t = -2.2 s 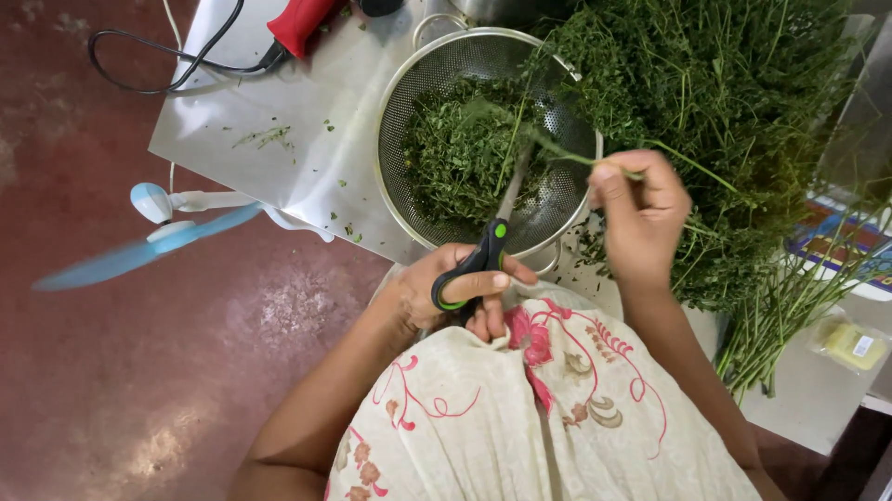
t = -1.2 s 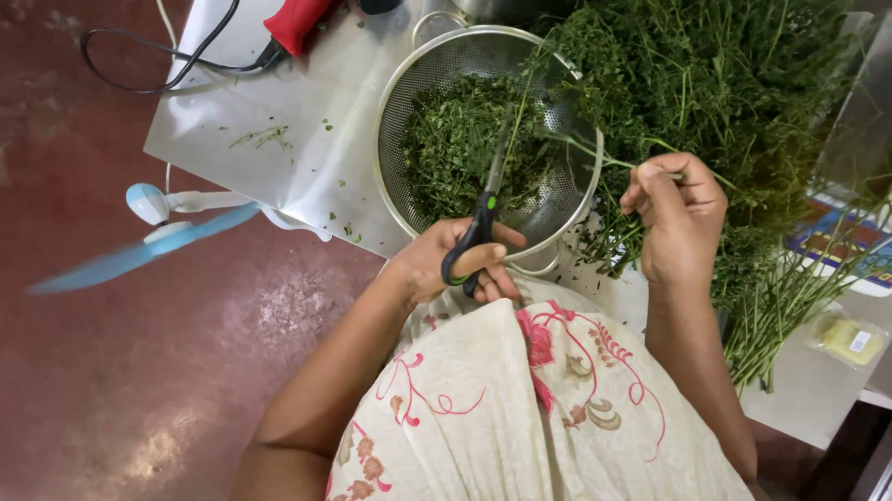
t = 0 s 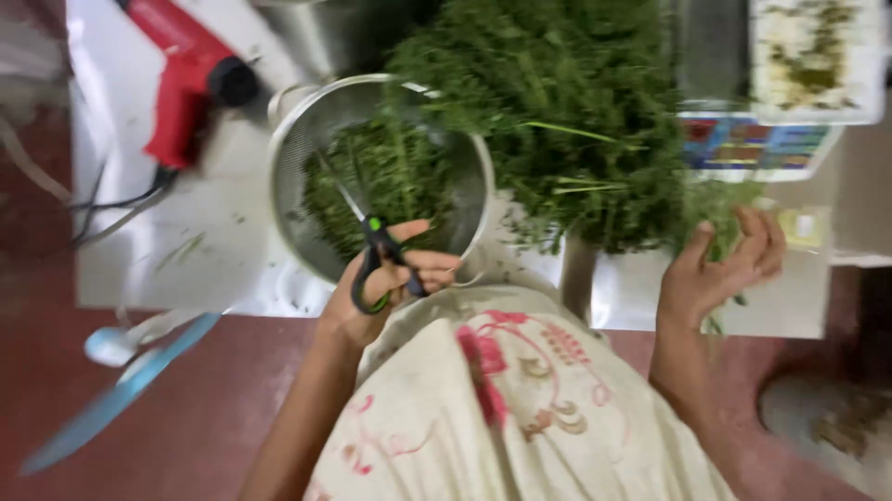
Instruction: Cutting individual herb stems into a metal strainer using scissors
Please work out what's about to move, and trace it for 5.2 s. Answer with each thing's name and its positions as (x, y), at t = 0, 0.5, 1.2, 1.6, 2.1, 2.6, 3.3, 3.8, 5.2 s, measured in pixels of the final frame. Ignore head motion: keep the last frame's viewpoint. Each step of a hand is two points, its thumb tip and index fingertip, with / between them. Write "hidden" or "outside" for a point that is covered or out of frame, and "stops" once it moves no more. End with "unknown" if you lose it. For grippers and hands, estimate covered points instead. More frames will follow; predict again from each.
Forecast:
black and green scissors: (374, 228) (335, 271) (396, 259) (367, 272) (388, 281) (383, 280) (382, 277) (377, 263) (374, 255)
long leafy herb stem: (399, 139) (400, 140) (417, 157) (409, 159) (408, 165) (397, 186) (398, 184) (395, 198) (762, 155)
left hand: (408, 274)/(427, 224) (376, 312)/(387, 252) (424, 310)/(428, 248) (404, 324)/(388, 270) (399, 337)/(417, 292) (398, 322)/(427, 284) (399, 321)/(421, 283) (396, 304)/(418, 278) (400, 289)/(415, 266)
right hand: (708, 223)/(740, 208) (404, 146)/(401, 139) (425, 166)/(423, 159) (441, 163)/(435, 162) (432, 176)/(437, 172) (424, 195)/(431, 190) (429, 207)/(430, 198) (434, 216)/(432, 205) (751, 183)/(766, 182)

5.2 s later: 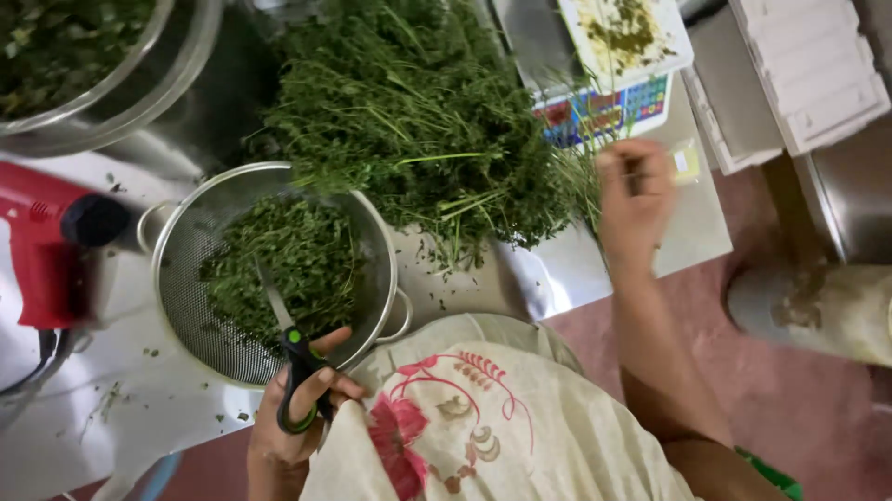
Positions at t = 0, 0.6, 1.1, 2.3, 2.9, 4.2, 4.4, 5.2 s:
black and green scissors: (294, 340) (292, 327) (281, 345) (296, 366) (329, 339) (309, 340) (289, 344) (238, 378)
thick branched herb stem: (432, 157) (432, 157) (421, 144) (286, 206) (283, 232) (297, 263) (302, 253) (309, 208)
left hand: (329, 365)/(343, 332) (333, 349)/(342, 318) (327, 367)/(328, 329) (339, 423)/(347, 328) (374, 391)/(375, 311) (335, 393)/(369, 321) (312, 380)/(340, 315) (270, 408)/(286, 336)
right hand: (601, 156)/(611, 152) (527, 137)/(520, 138) (436, 154)/(429, 149) (312, 200)/(301, 195) (307, 234)/(292, 246) (318, 259)/(301, 255) (324, 248)/(309, 241) (344, 207)/(324, 203)

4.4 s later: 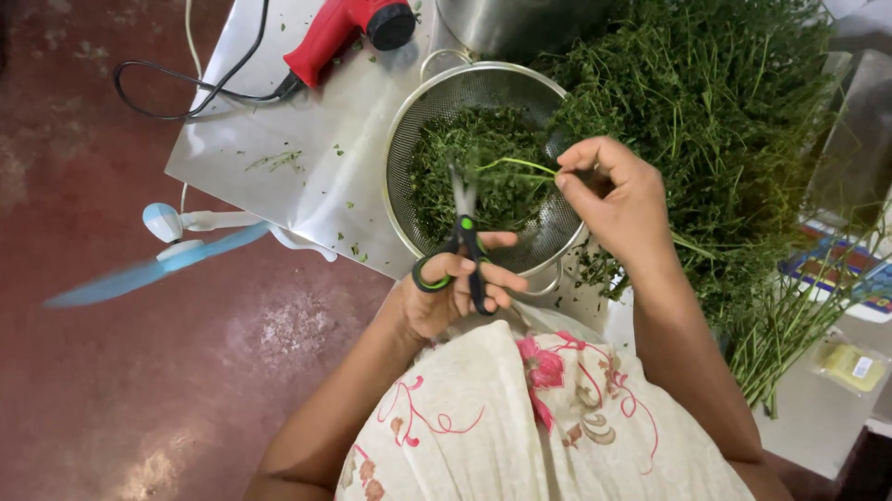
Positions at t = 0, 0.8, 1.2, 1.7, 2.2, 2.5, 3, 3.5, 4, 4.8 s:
black and green scissors: (467, 227) (416, 220) (475, 235) (487, 212) (476, 248) (487, 241) (502, 233) (500, 226) (480, 219) (479, 227)
thick branched herb stem: (546, 170) (574, 141) (551, 163) (546, 186) (562, 147) (523, 151) (534, 180) (852, 309) hidden hidden
left hand: (469, 268)/(513, 239) (426, 260)/(466, 220) (465, 294)/(528, 259) (484, 270)/(532, 236) (476, 305)/(518, 257) (483, 298)/(533, 259) (512, 281)/(537, 257) (514, 272)/(528, 244) (505, 268)/(516, 238) (508, 274)/(517, 246)
right hand: (561, 180)/(561, 165) (598, 162)/(589, 147) (573, 181)/(558, 163) (564, 201)/(551, 183) (571, 173)/(566, 159) (537, 164)/(529, 152) (539, 189)/(537, 181) (850, 316)/(862, 311) (712, 188)/(705, 184) (778, 107)/(777, 117)

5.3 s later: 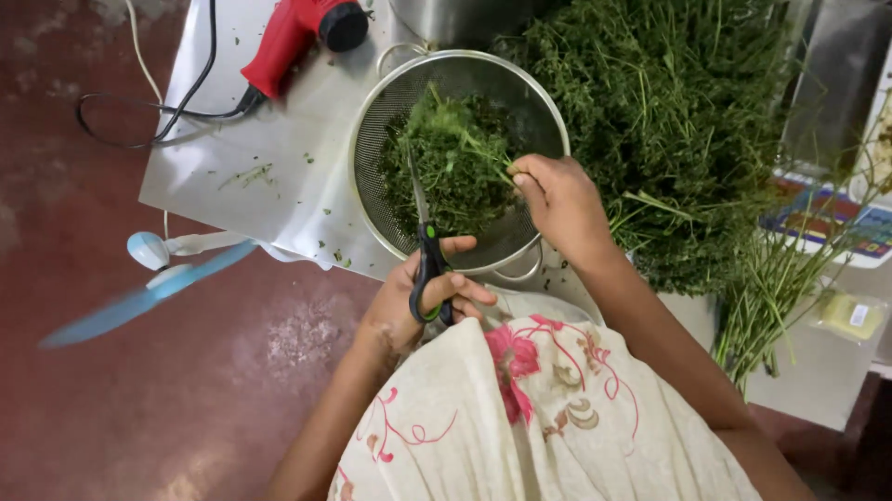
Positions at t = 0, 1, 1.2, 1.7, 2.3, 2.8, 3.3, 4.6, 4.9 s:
black and green scissors: (428, 234) (472, 243) (450, 231) (455, 238) (474, 231) (466, 249) (449, 252) (457, 223) (451, 240)
forked leafy herb stem: (493, 159) (497, 168) (506, 182) (532, 168) (524, 187) (539, 173) (491, 152) (539, 174) (537, 173)
left hand: (464, 279)/(473, 239) (469, 304)/(526, 266) (441, 276)/(498, 249) (461, 292)/(506, 262) (471, 288)/(521, 260) (465, 316)/(514, 275) (430, 294)/(476, 295) (454, 274)/(507, 249) (445, 289)/(491, 265)
right hand: (515, 177)/(509, 179) (512, 191)/(507, 165) (532, 199)/(518, 177) (561, 176)/(544, 166) (545, 188)/(540, 186) (556, 179)/(556, 171) (509, 163)/(505, 157) (571, 183)/(564, 180) (570, 174)/(565, 172)

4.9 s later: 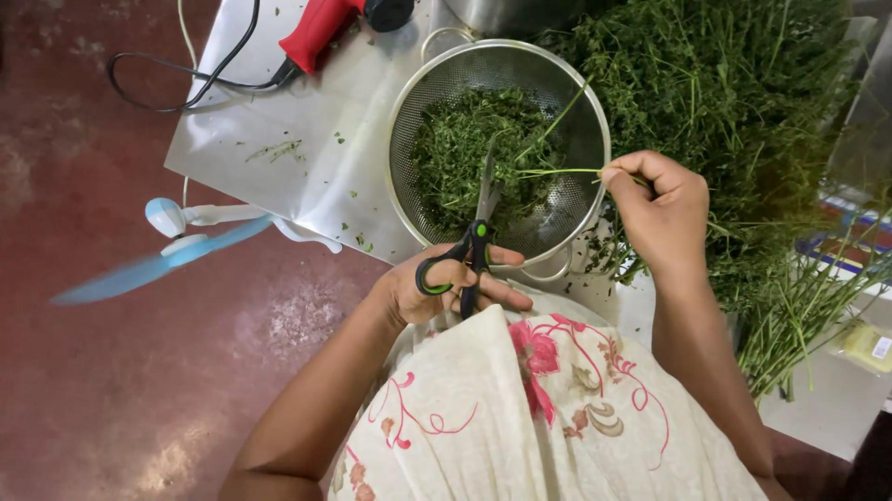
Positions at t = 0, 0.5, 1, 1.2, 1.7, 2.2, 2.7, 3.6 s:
black and green scissors: (479, 232) (470, 251) (500, 209) (502, 214) (504, 228) (508, 214) (509, 241) (423, 192)
forked leafy herb stem: (574, 171) (566, 148) (566, 178) (577, 177) (593, 180) (575, 194) (694, 212) hidden
left hand: (471, 281)/(516, 261) (453, 295)/(493, 281) (501, 261)/(537, 234) (506, 266)/(535, 235) (508, 278)/(533, 247) (507, 271)/(541, 226) (522, 270)/(545, 246) (455, 241)/(464, 204)
right hand: (609, 176)/(604, 173) (595, 154)/(589, 153) (593, 192)/(588, 190) (608, 193)/(602, 190) (630, 195)/(622, 192) (600, 201)/(592, 195) (713, 229)/(713, 226) (577, 170)/(560, 165)

